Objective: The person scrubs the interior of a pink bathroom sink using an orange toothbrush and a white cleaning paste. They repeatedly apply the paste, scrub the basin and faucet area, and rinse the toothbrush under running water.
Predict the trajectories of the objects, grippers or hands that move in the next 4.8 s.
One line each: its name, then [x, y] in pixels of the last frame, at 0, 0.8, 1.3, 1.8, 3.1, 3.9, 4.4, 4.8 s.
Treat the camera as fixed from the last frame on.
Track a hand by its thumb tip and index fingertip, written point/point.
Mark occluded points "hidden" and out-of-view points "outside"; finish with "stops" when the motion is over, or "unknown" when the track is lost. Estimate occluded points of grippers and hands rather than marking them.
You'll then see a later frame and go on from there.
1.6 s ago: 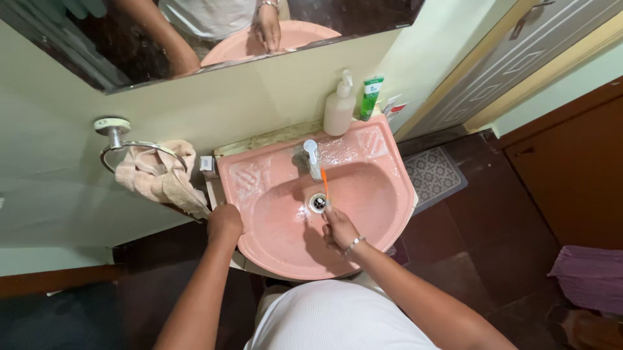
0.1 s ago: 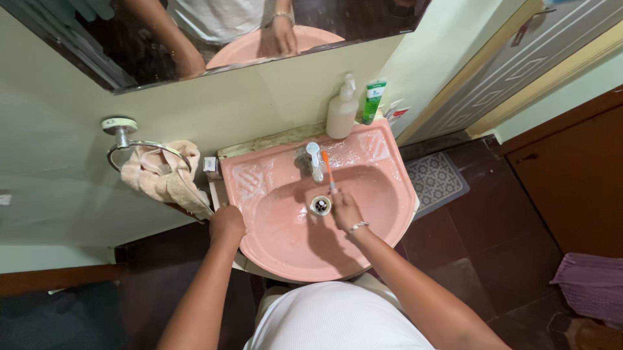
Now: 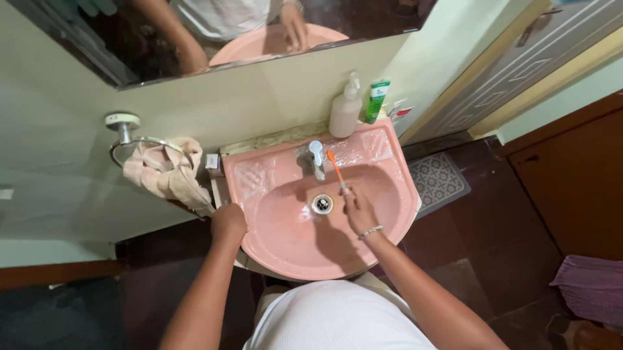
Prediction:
orange toothbrush: [340, 178] [335, 175] [338, 166] [334, 164] [328, 157] [327, 151] [325, 153] [330, 154]
right hand: [345, 190]/[341, 193] [347, 185]/[346, 185] [346, 175]/[345, 175] [341, 169]/[341, 173] [337, 163]/[338, 166] [338, 159]/[336, 162] [333, 159]/[334, 161] [341, 161]/[340, 160]

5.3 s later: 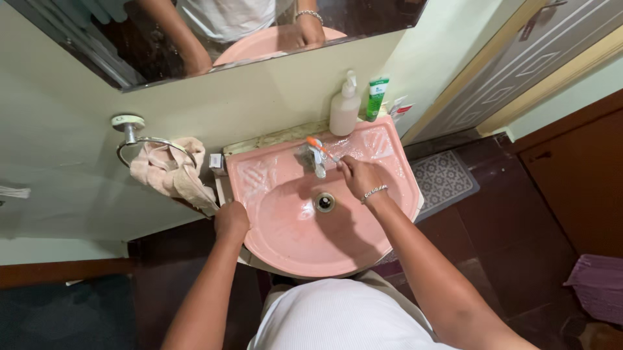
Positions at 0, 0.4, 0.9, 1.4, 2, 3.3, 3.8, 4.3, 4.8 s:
orange toothbrush: [330, 157] [335, 156] [338, 170] [351, 186] [368, 216] [343, 199] [342, 199] [343, 201] [341, 212]
left hand: [245, 221]/[241, 217] [243, 222]/[240, 218] [250, 227]/[238, 219] [250, 225]/[237, 220] [244, 228]/[236, 225] [329, 169]/[314, 143] [333, 164]/[317, 141] [326, 165]/[301, 152] [321, 190]/[327, 193]
right hand: [341, 163]/[341, 164] [346, 165]/[347, 165] [348, 176]/[351, 180] [361, 195]/[361, 195] [378, 223]/[378, 227] [353, 201]/[343, 208] [350, 200]/[341, 207] [349, 202]/[339, 208] [350, 211]/[339, 220]

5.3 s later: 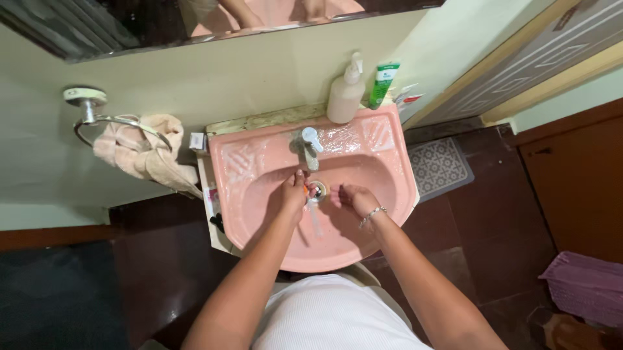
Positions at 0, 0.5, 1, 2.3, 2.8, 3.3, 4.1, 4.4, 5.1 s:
orange toothbrush: [311, 208] [272, 226] [239, 221] [261, 237] [266, 237] [275, 229] [297, 202] [294, 207] [273, 194]
left hand: [301, 172]/[309, 178] [278, 189]/[281, 184] [248, 178]/[251, 170] [271, 199]/[277, 196] [279, 200]/[284, 196] [291, 192]/[296, 190] [320, 170]/[320, 172] [313, 174]/[317, 170] [305, 166]/[321, 141]
right hand: [346, 184]/[333, 189] [323, 165]/[312, 162] [288, 174]/[281, 174] [334, 162]/[326, 164] [349, 224]/[345, 225] [338, 164]/[324, 164] [335, 176]/[321, 180] [338, 177]/[327, 177] [330, 164]/[319, 163]

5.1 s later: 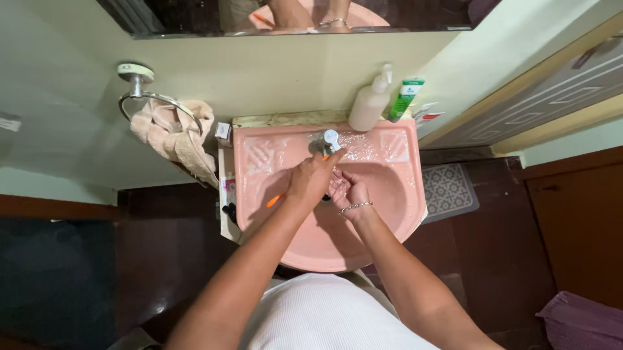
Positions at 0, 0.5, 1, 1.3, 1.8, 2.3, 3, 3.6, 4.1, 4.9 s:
orange toothbrush: [289, 192] [305, 185] [320, 195] [330, 201] [368, 188] [367, 221] [347, 206] [282, 210] [274, 206] [317, 199]
white pump bottle: [370, 103] [370, 103] [370, 103] [370, 103] [370, 103] [370, 103] [370, 103] [370, 103] [375, 110] [346, 197]
left hand: [323, 168]/[342, 147] [306, 185]/[306, 181] [326, 189]/[324, 202] [325, 174]/[336, 178] [287, 198]/[291, 196] [277, 207]/[276, 203] [311, 229]/[308, 217] [281, 203]/[290, 211] [274, 199]/[281, 209] [349, 225]/[324, 192]
right hand: [344, 172]/[334, 169] [347, 186]/[338, 185] [330, 204]/[328, 199] [330, 213]/[325, 215] [371, 200]/[369, 197] [378, 228]/[377, 230] [355, 222]/[354, 220] [375, 155]/[387, 141] [363, 117]/[389, 97] [326, 202]/[362, 182]

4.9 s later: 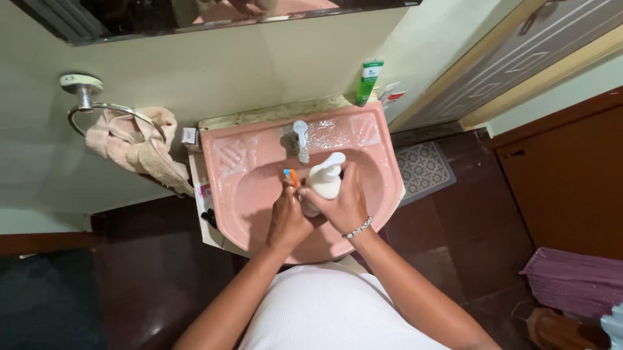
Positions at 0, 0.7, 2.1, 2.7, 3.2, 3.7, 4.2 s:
orange toothbrush: [296, 191] [317, 197] [195, 208] [195, 210] [205, 209] [208, 211] [211, 208]
white pump bottle: [322, 185] [340, 203] [289, 213] [300, 217] [334, 231] [366, 227] [397, 239]
left hand: [330, 212]/[301, 183] [339, 245]/[330, 186] [204, 196]/[202, 202] [205, 198]/[203, 205] [215, 195]/[213, 201] [218, 198]/[216, 204] [223, 197]/[220, 202]
right hand: [304, 192]/[337, 168] [325, 211]/[361, 154] [287, 224]/[274, 187] [297, 227]/[289, 189] [330, 242]/[315, 216] [363, 241]/[355, 209] [390, 245]/[386, 214]

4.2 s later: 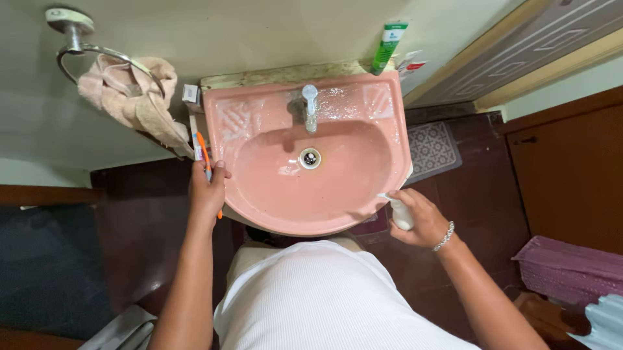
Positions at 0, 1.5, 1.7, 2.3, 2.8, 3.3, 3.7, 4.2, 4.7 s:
orange toothbrush: [208, 173] [221, 167] [226, 167] [224, 171] [327, 50] [358, 16] [349, 18] [276, 136] [326, 177]
white pump bottle: [402, 215] [423, 128] [393, 87] [342, 45] [347, 37] [347, 45] stops
left hand: [221, 162]/[217, 167] [223, 164]/[231, 166] [226, 168]/[232, 168] [224, 176]/[230, 176] [327, 62]/[329, 38] [349, 15]/[344, 12] [360, 19]/[335, 16] [269, 141]/[277, 144] [303, 183]/[300, 177]
right hand: [392, 221]/[391, 190] [401, 125]/[436, 106] [376, 84]/[410, 66] [340, 34]/[365, 21] [330, 67]/[353, 34] [329, 68]/[358, 31] [335, 67]/[360, 29] [354, 78]/[370, 60] [338, 192]/[335, 191]

